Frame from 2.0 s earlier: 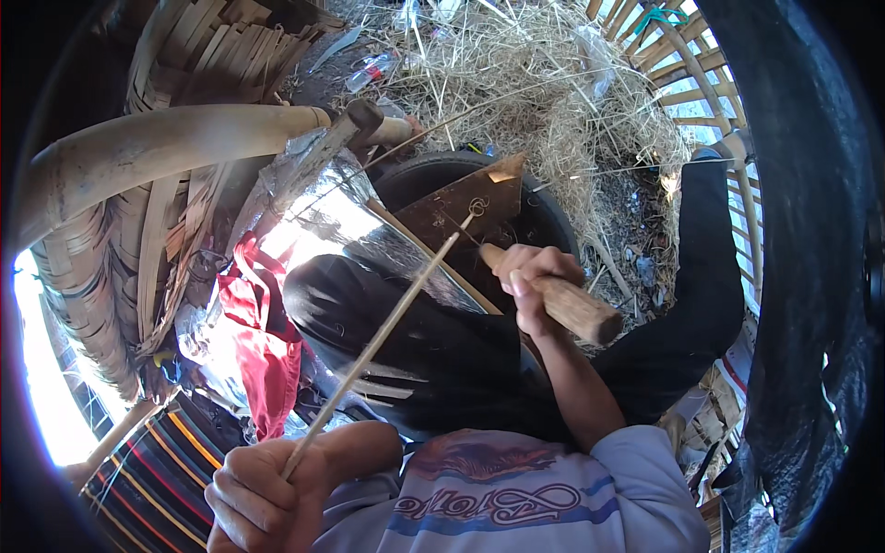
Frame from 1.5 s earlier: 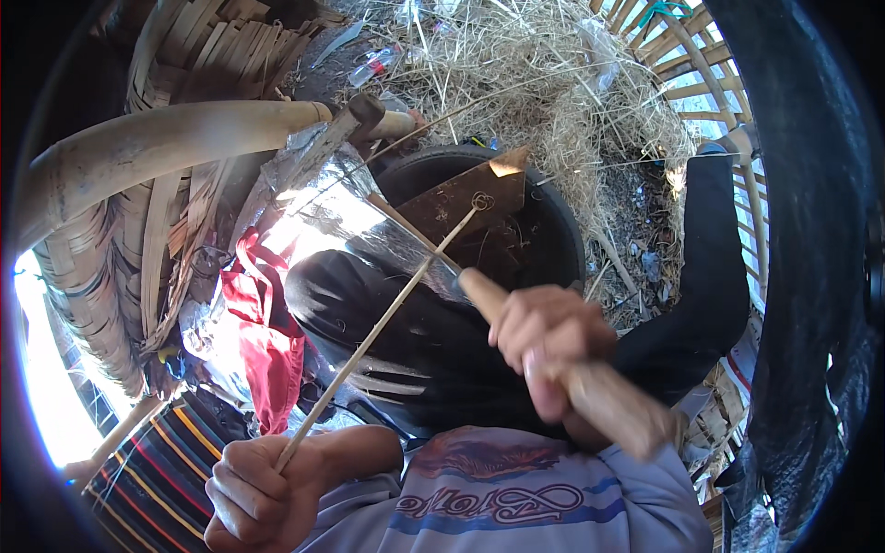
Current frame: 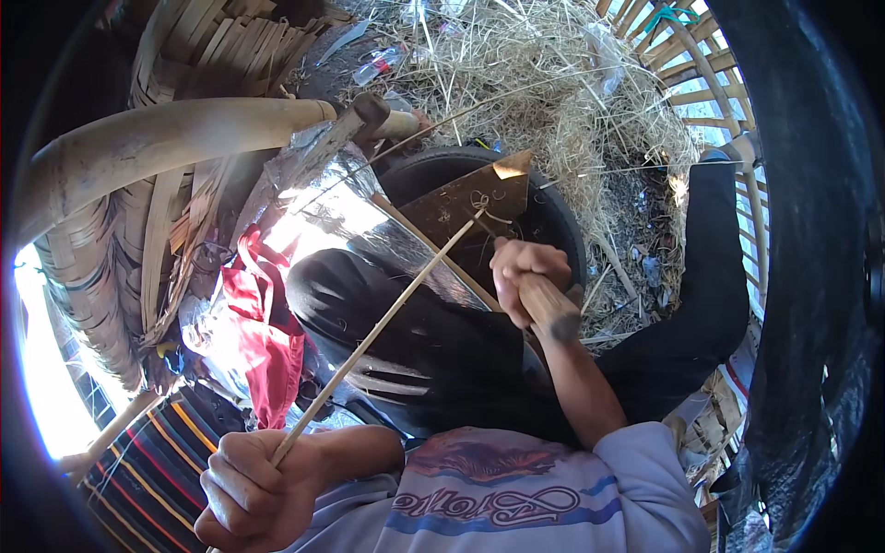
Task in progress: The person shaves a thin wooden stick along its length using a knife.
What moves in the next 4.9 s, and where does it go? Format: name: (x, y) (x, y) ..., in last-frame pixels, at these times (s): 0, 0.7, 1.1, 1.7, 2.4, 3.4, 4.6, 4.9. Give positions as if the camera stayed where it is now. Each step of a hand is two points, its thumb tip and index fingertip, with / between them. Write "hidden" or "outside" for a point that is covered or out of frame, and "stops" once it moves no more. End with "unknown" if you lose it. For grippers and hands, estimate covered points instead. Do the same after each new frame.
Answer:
thin wooden stick: (351, 361) (343, 352) (344, 354) (342, 353) (344, 353) (369, 363) (369, 364) (378, 368)
knife with long wooden handle: (528, 279) (539, 306) (529, 332) (531, 269) (524, 278) (535, 308) (529, 293) (545, 252)
left hand: outside/(259, 530) (189, 533)/(232, 506) (189, 533)/(233, 505) (188, 534)/(232, 506) (186, 537)/(231, 507) outside/(268, 545) outside/(269, 545) outside
right hand: (495, 279)/(513, 279) (514, 310)/(525, 302) (491, 328)/(510, 321) (500, 263)/(518, 262) (497, 265)/(513, 265) (505, 314)/(525, 314) (500, 292)/(518, 290) (521, 248)/(536, 248)

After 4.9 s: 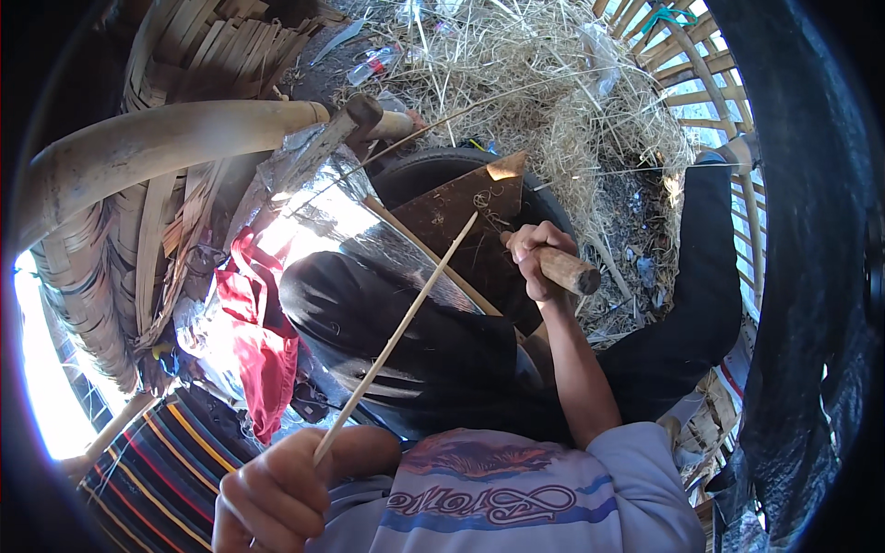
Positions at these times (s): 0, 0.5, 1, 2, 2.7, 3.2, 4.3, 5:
thin wooden stick: (371, 375) (311, 362) (324, 431) (309, 420) (318, 424) (304, 418) (328, 438) (317, 427)
knife with long wooden handle: (539, 256) (563, 298) (475, 474) (467, 539) (484, 517) (494, 486) (507, 478) (500, 474)
left hand: outside (183, 497)/(226, 461) (251, 546)/(285, 499) (256, 532)/(281, 488) (259, 539)/(288, 497) (244, 514)/(268, 474) outside/(295, 511) (252, 534)/(279, 492)
right hand: (515, 252)/(530, 252) (575, 299)/(578, 292) (450, 507)/(474, 487) outside outside (509, 530)/(517, 523) (523, 538)/(534, 507) (533, 536)/(532, 511)

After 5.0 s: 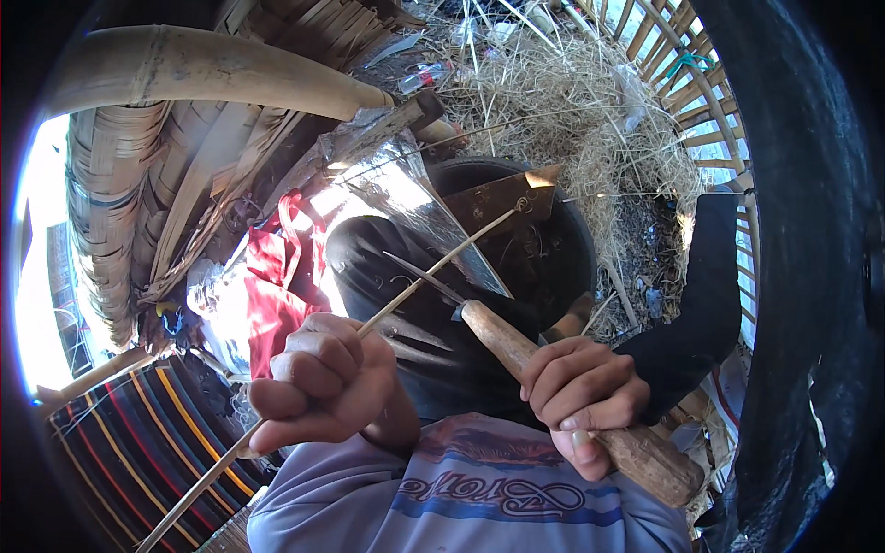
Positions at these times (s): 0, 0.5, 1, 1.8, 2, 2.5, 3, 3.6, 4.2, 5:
thin wooden stick: (368, 328) (378, 333) (381, 334) (389, 343) (396, 335) (378, 329) (386, 332) (379, 338) (388, 335) (379, 324)
knife with long wooden handle: (546, 380) (548, 400) (557, 385) (576, 396) (584, 374) (584, 343) (562, 361) (557, 354) (562, 335) (568, 304)
left hand: (253, 450)/(303, 401) (263, 463)/(313, 412) (257, 452)/(311, 402) (274, 490)/(328, 431) (278, 481)/(332, 423) (264, 469)/(318, 413) (263, 468)/(321, 417) (264, 467)/(321, 417) (265, 466)/(321, 413) (249, 457)/(308, 407)
right hand: (579, 451)/(576, 425) (561, 479)/(574, 456) (564, 442)/(571, 424) (632, 467)/(632, 449) (626, 441)/(636, 425) (607, 389)/(610, 375) (555, 396)/(563, 381) (544, 385)/(563, 373) (566, 372)/(573, 359) (559, 321)/(573, 317)

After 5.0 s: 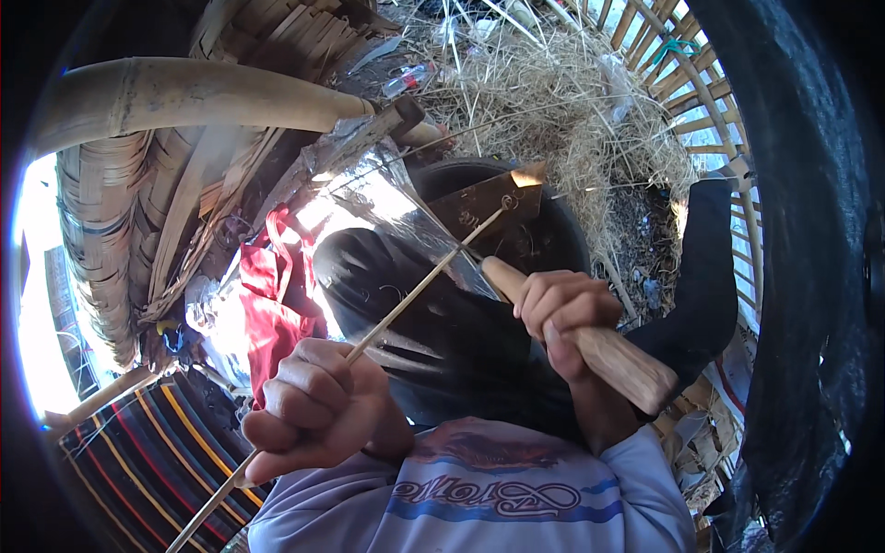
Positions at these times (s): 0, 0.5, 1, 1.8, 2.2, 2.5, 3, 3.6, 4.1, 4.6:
thin wooden stick: (362, 346) (396, 343) (373, 341) (385, 337) (388, 328) (392, 334) (399, 347) stops
knife with long wooden handle: (553, 315) (549, 275) (573, 300) (543, 270) (569, 272) (556, 290) (576, 308) (576, 312) (565, 280) (556, 297)
left hand: (245, 477)/(299, 429) (270, 500)/(331, 450) (260, 500)/(319, 453) (256, 493)/(318, 449) (263, 489)/(323, 449) (277, 493)/(334, 456) (289, 509)/(341, 466) (277, 504)/(331, 458) (288, 518)/(338, 466) (284, 511)/(336, 459)
right hand: (544, 333)/(559, 328) (519, 272)/(534, 275) (590, 334)/(598, 315) (516, 266)/(533, 270) (570, 274)/(572, 271) (556, 300)/(558, 298) (581, 342)/(588, 327) (602, 364)/(603, 345) (560, 285)/(566, 288) (542, 304)/(553, 301)

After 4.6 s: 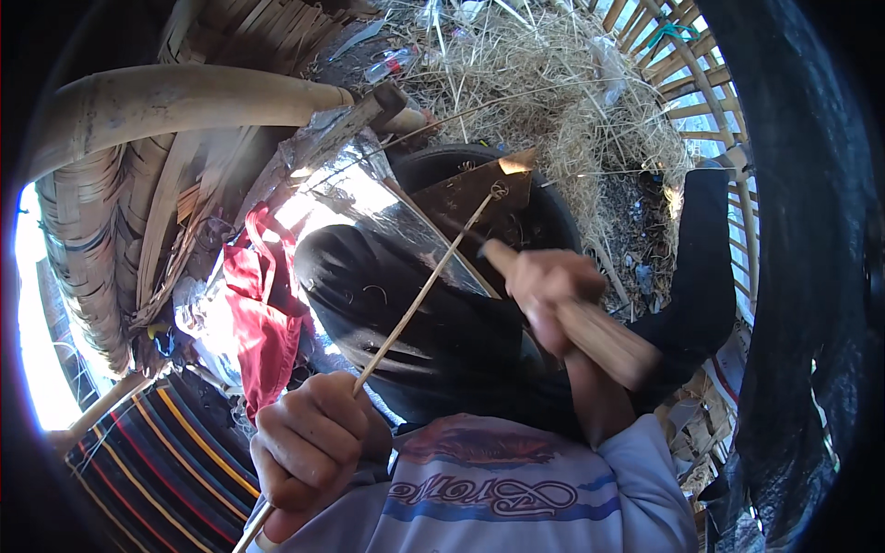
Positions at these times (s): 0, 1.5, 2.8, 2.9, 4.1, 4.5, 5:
thin wooden stick: (373, 364) (381, 355) (362, 343) (362, 342) (363, 332) (342, 330) (333, 313)
knife with long wooden handle: (548, 300) (565, 268) (557, 293) (545, 279) (557, 238) (541, 282) (541, 251)
left hand: (279, 538)/(324, 480) (282, 540)/(322, 481) (251, 518)/(303, 472) (251, 519)/(304, 472) (243, 509)/(296, 460) (210, 486)/(267, 437) (202, 457)/(256, 415)
right hand: (533, 307)/(545, 304) (554, 275)/(565, 273) (539, 294)/(553, 285) (530, 281)/(543, 275) (539, 230)/(549, 238) (516, 269)/(531, 273) (530, 255)/(537, 259)

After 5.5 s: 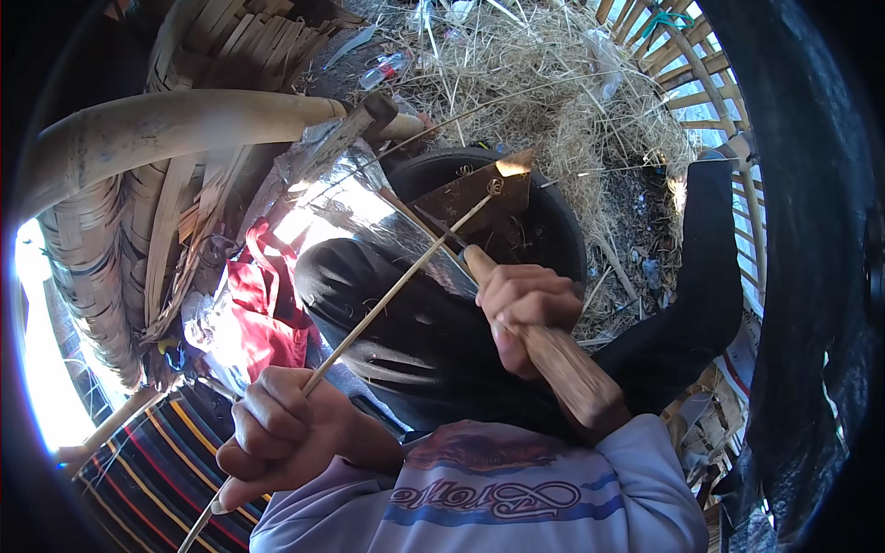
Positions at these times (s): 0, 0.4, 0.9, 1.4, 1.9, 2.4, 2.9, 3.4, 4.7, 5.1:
thin wooden stick: (340, 350) (342, 352) (343, 355) (336, 338) (335, 339) (335, 341) (264, 357) (247, 401) (306, 411) (319, 425)
knife with long wooden handle: (526, 321) (530, 269) (534, 271) (535, 262) (531, 266) (547, 258) (572, 250) (619, 280) (495, 521) (485, 536)
right hand: (495, 305)/(511, 302) (507, 265)/(527, 268) (501, 265)/(525, 266) (510, 248)/(524, 256) (501, 254)/(520, 256) (509, 244)/(525, 251) (557, 223)/(566, 229) (633, 259)/(638, 264) (476, 539)/(499, 529) (462, 548)/(486, 550)

